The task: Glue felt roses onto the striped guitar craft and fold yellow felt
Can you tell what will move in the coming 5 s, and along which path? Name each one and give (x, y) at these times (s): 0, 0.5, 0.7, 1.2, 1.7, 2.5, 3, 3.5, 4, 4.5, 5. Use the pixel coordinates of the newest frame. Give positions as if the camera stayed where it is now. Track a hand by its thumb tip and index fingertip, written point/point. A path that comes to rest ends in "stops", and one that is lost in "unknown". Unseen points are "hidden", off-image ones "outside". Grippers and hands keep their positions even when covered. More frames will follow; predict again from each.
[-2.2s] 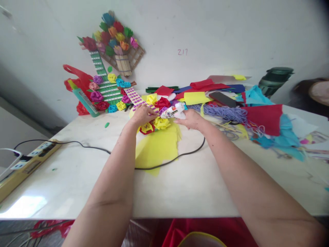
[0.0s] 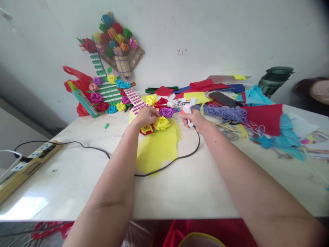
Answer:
white hot glue gun: (186, 107) (186, 107) (186, 107) (186, 107) (186, 107) (188, 107) (188, 107) (190, 107) (193, 106) stops
yellow and purple striped guitar craft with felt roses: (139, 106) (139, 106) (139, 106) (139, 106) (139, 106) (142, 109) (141, 110) (142, 109) (140, 97) (128, 104) (134, 114)
left hand: (156, 118)/(159, 117) (157, 117)/(159, 117) (158, 118)/(159, 117) (158, 118)/(159, 117) (158, 115)/(158, 116) (132, 106)/(128, 103) (135, 117)/(131, 117) (133, 113)/(130, 116) (131, 105)/(132, 108) (137, 115)/(136, 119) (143, 124)/(142, 123)
right hand: (178, 116)/(184, 117) (178, 116)/(185, 117) (178, 116)/(185, 117) (178, 116)/(184, 117) (178, 116)/(184, 117) (181, 117)/(181, 117) (183, 119)/(183, 118) (185, 119)/(185, 119) (187, 117)/(186, 116) stops

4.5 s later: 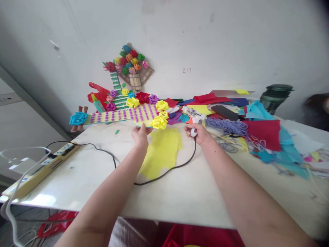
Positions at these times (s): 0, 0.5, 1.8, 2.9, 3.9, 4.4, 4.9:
white hot glue gun: (195, 118) (195, 119) (193, 120) (194, 117) (197, 99) (186, 109) (186, 109)
yellow and purple striped guitar craft with felt roses: (137, 115) (141, 122) (143, 127) stops
left hand: (144, 124)/(143, 127) (148, 132)/(147, 131) (138, 130)/(135, 123) (139, 133)/(139, 119) (140, 133)/(141, 119) (139, 122)/(142, 112) (157, 118)/(159, 113)
right hand: (189, 127)/(188, 126) (188, 127)/(188, 126) (187, 129)/(186, 128) (187, 125)/(187, 123) (187, 101)/(188, 105) (179, 116)/(181, 115) (180, 116)/(182, 115)

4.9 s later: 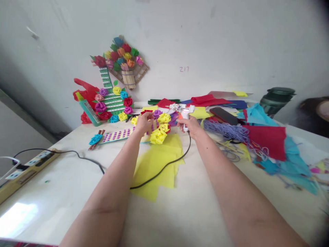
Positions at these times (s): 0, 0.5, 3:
white hot glue gun: (184, 112) (186, 112) (177, 113)
left hand: (152, 121)/(154, 115) (157, 124)/(159, 118) (158, 124)/(163, 117)

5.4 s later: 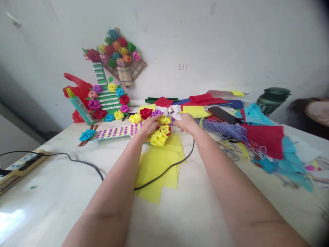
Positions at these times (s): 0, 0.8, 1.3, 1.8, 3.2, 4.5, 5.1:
white hot glue gun: (175, 112) (176, 109) (176, 110) (181, 106) (184, 106) (182, 114) (185, 107)
right hand: (175, 123)/(175, 124) (176, 122)/(177, 123) (176, 123)/(176, 124) (177, 117)/(179, 117) (178, 116)/(182, 115) (173, 121)/(177, 120) (177, 110)/(178, 111)

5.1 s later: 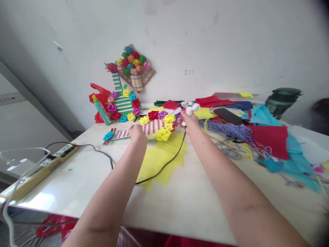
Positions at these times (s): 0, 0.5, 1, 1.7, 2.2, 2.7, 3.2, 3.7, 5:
white hot glue gun: (189, 109) (193, 108) (194, 106) (201, 99) (202, 100) (199, 102) (198, 103) stops
yellow and purple striped guitar craft with felt roses: (143, 129) (143, 129) (144, 126) (146, 113) stops
right hand: (181, 111)/(183, 112) (184, 108)/(185, 111) (184, 107)/(185, 110) (194, 110)/(196, 107) (194, 111)/(197, 111) (193, 113)/(195, 115) (192, 114)/(195, 116) (191, 115)/(194, 117) (189, 115)/(191, 115)

